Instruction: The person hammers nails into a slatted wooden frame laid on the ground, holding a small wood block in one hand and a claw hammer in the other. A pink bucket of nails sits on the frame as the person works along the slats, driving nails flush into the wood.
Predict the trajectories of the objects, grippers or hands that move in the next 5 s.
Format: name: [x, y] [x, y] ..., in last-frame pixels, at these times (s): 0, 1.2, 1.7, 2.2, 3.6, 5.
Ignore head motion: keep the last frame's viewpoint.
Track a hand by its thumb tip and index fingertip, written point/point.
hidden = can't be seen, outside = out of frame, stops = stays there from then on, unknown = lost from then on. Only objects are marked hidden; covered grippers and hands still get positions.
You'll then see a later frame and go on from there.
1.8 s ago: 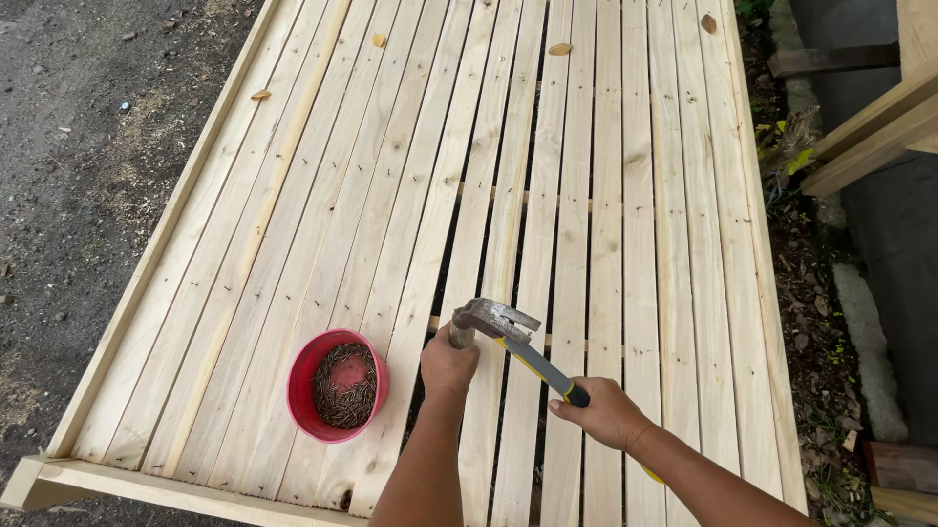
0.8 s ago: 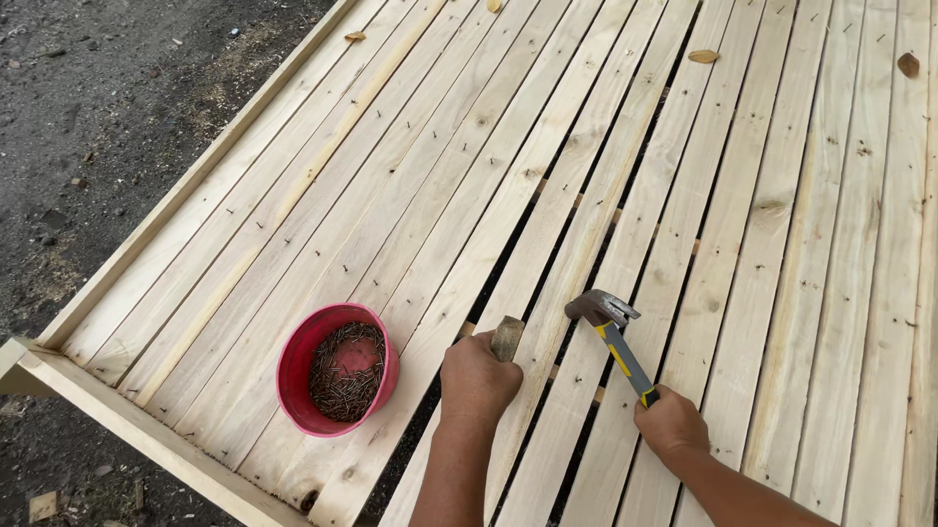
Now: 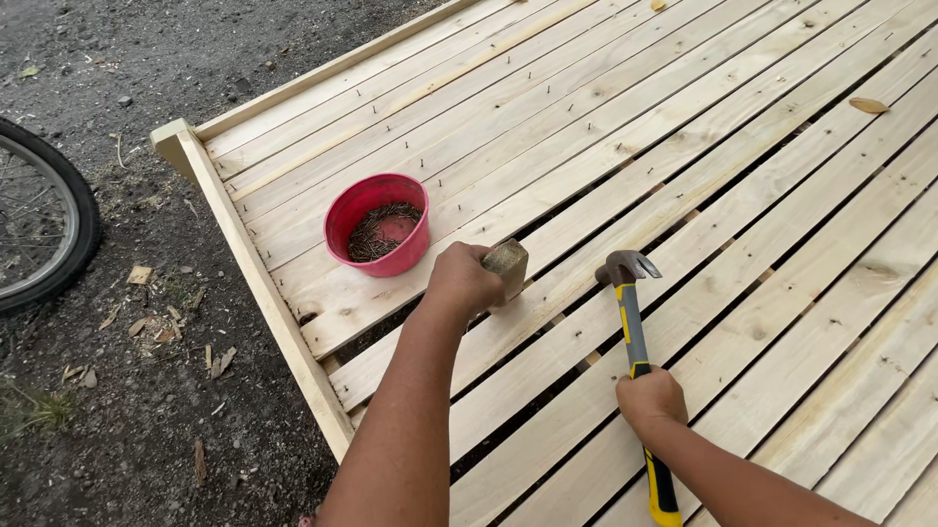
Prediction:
claw hammer with yellow, grey and black handle: [636, 348] [619, 328] [624, 329] [626, 330] [600, 307] [603, 300]
small wood block: [506, 268] [509, 276] [550, 280] [489, 274] [477, 296] [519, 306]
left hand: [501, 302]/[500, 266] [533, 291]/[509, 266] [557, 304]/[544, 273] [515, 292]/[495, 268] [500, 315]/[483, 289] [541, 329]/[523, 302]
right hand: [622, 376]/[633, 383] [604, 361]/[616, 369] [606, 363]/[618, 370] [610, 362]/[622, 367] [586, 328]/[599, 330] [580, 324]/[594, 327]

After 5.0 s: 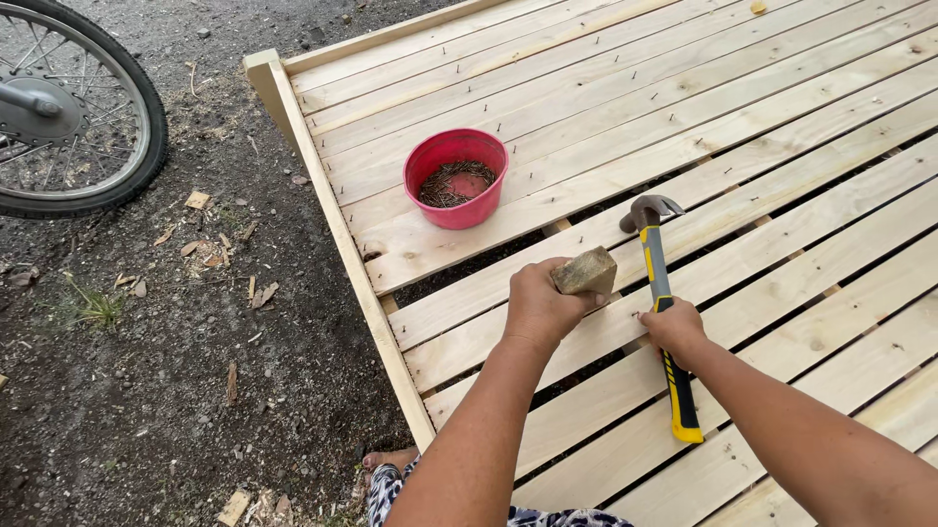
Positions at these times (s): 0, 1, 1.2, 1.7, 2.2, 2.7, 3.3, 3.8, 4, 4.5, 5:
claw hammer with yellow, grey and black handle: [661, 290] [771, 307] [722, 339] [716, 352] [728, 363] [743, 385] [690, 386] [699, 377] [754, 372] [741, 387] [723, 393]
small wood block: [585, 274] [620, 257] [610, 270] stops
left hand: [605, 299]/[589, 272] [634, 282]/[614, 262] [628, 290]/[604, 280] [627, 290]/[609, 271] [624, 303]/[607, 275] [617, 309]/[599, 283] stops
right hand: [633, 310]/[647, 315] [727, 351]/[751, 370] [691, 378]/[731, 397] [697, 400]/[735, 420] [693, 399]/[730, 424] [701, 405]/[722, 426] [667, 408]/[687, 424] [669, 392]/[678, 406] [703, 388]/[718, 403] [714, 368]/[722, 387] [700, 405]/[713, 414]

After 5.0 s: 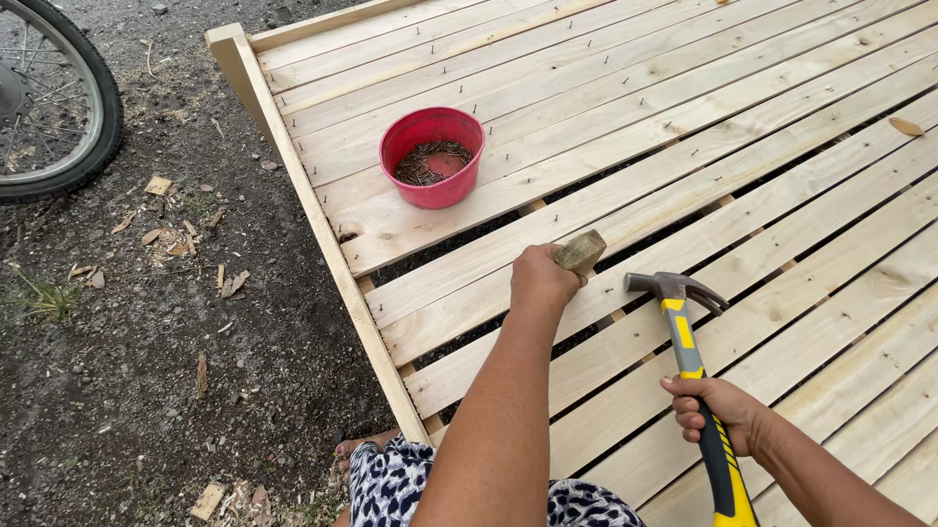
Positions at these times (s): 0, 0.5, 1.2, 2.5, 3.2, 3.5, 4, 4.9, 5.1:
claw hammer with yellow, grey and black handle: [689, 366] [682, 359] [677, 360] [677, 348] [657, 335] stops
small wood block: [580, 253] [579, 254] [578, 253] [575, 252] [626, 273] [565, 253] [603, 301] [574, 250] [633, 289]
left hand: [587, 282]/[569, 257] [588, 283]/[567, 258] [584, 283]/[563, 254] [582, 278]/[562, 256] [613, 297]/[623, 254] [577, 278]/[566, 250] [607, 322]/[608, 282] [582, 280]/[567, 251] [623, 306]/[628, 280]
right hand: [668, 378]/[679, 386] [662, 388]/[679, 399] [652, 384]/[666, 394] [674, 381]/[682, 373] [660, 362]/[668, 359] [664, 363]/[668, 359] [666, 359]/[674, 358] stops

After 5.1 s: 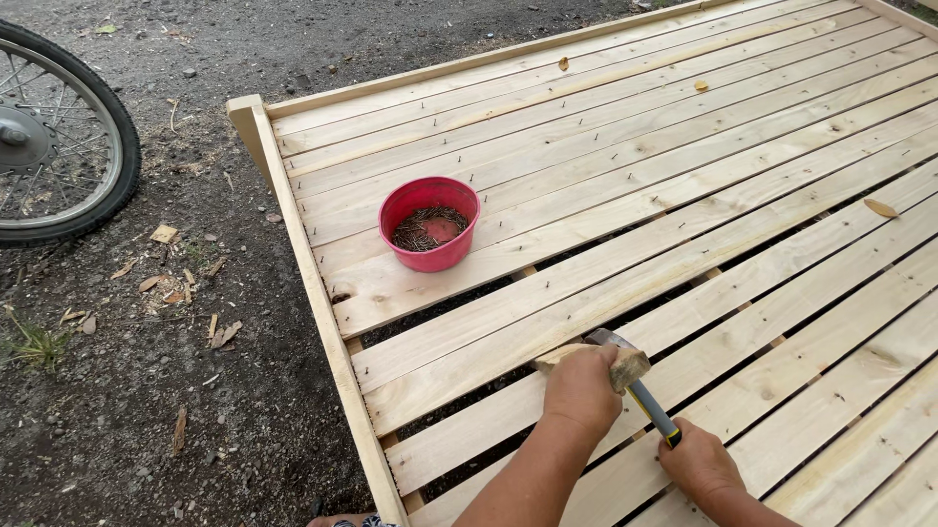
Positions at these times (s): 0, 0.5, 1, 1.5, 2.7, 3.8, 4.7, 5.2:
claw hammer with yellow, grey and black handle: [655, 413] [655, 409] [655, 403] [653, 400] [647, 407] [651, 332] [631, 372] [637, 357]
small wood block: [623, 366] [590, 330] [539, 262] [524, 271] [549, 278] [532, 281] [527, 294] [528, 294]
left hand: [613, 384]/[618, 357] [610, 349]/[595, 312] [556, 273]/[538, 243] [537, 287]/[516, 255] [556, 306]/[541, 273] [547, 297]/[531, 277] [551, 307]/[533, 285] [546, 305]/[521, 283]
right hand: [661, 437]/[668, 429] [664, 438]/[671, 438] [662, 435]/[671, 428] [662, 435]/[670, 433] [632, 436]/[643, 442] [624, 362]/[650, 378] [611, 402]/[642, 418] [622, 390]/[649, 409]

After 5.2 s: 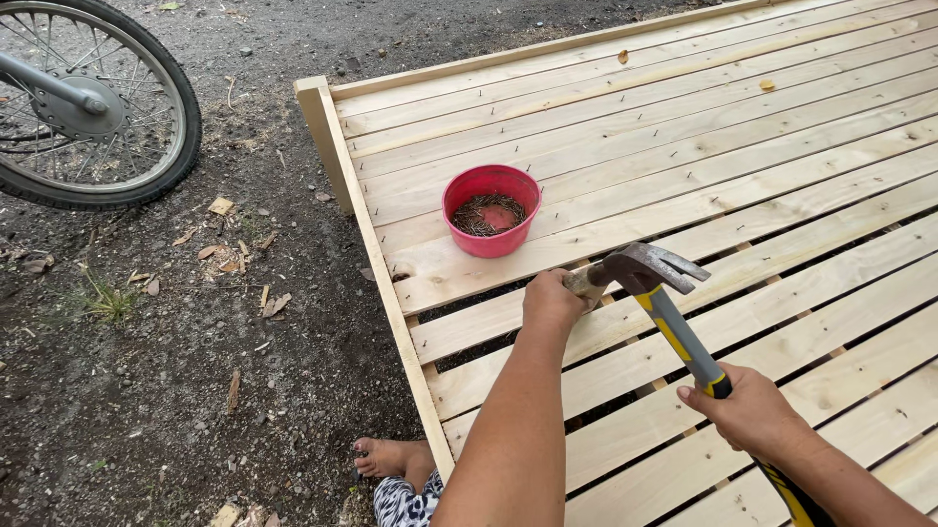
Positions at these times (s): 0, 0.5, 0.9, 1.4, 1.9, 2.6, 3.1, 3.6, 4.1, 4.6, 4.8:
claw hammer with yellow, grey and black handle: [693, 357] [702, 363] [688, 381] [676, 372] [703, 355] [678, 383] [666, 383] [668, 379] stops
small wood block: [583, 287] [595, 279] [594, 280] [589, 281] [588, 279] [597, 285] [641, 314] [633, 278] [579, 231] [573, 254] [567, 236]
left hand: [602, 298]/[576, 275] [599, 284]/[596, 270] [595, 294]/[595, 273] [593, 290]/[587, 266] [586, 291]/[585, 263] [580, 305]/[579, 290] [630, 332]/[630, 324] [625, 301]/[612, 287] [570, 248]/[566, 237] [577, 272]/[565, 253] [571, 249]/[555, 243]
right hand: [676, 388]/[702, 409] [677, 388]/[702, 412] [667, 400]/[690, 418] [660, 398]/[675, 413] [681, 379]/[702, 395] [669, 406]/[682, 411] [667, 406]/[675, 410] [669, 407]/[675, 413] [671, 408]/[679, 413] stops

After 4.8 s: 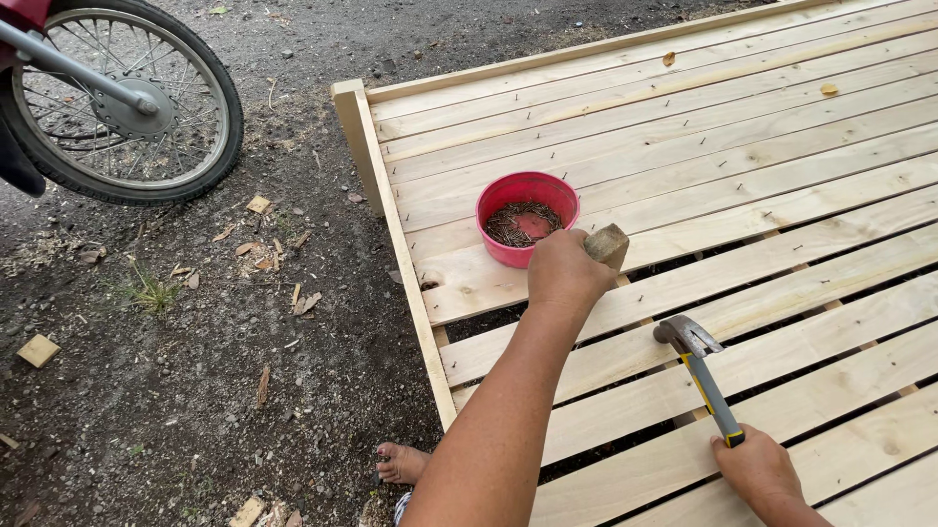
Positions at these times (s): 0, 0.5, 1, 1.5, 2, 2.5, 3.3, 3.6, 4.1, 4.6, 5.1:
claw hammer with yellow, grey and black handle: [717, 407] [718, 404] [717, 404] [718, 403] [715, 360] [706, 365] [717, 322] [692, 350] [708, 356] [694, 353] [691, 359]
small wood block: [607, 249] [618, 281] [620, 278] [628, 290] [629, 264] [602, 261] [613, 257] [614, 257] [620, 256] [607, 258] [564, 212]
left hand: [610, 264]/[593, 256] [623, 291]/[604, 265] [624, 286]/[606, 258] [612, 297]/[613, 281] [626, 274]/[609, 261] [595, 265]/[581, 250] [608, 260]/[591, 243] [607, 260]/[591, 243] [619, 248]/[598, 237] [597, 258]/[583, 243] [552, 221]/[553, 209]
right hand: [713, 436]/[725, 445] [712, 432]/[723, 438] [711, 433]/[723, 438] [708, 433]/[724, 443] [691, 380]/[716, 396] [684, 388]/[706, 406] [690, 341]/[709, 361] [674, 376]/[695, 392] [684, 375]/[703, 388] [669, 378]/[691, 394] [674, 380]/[687, 390]

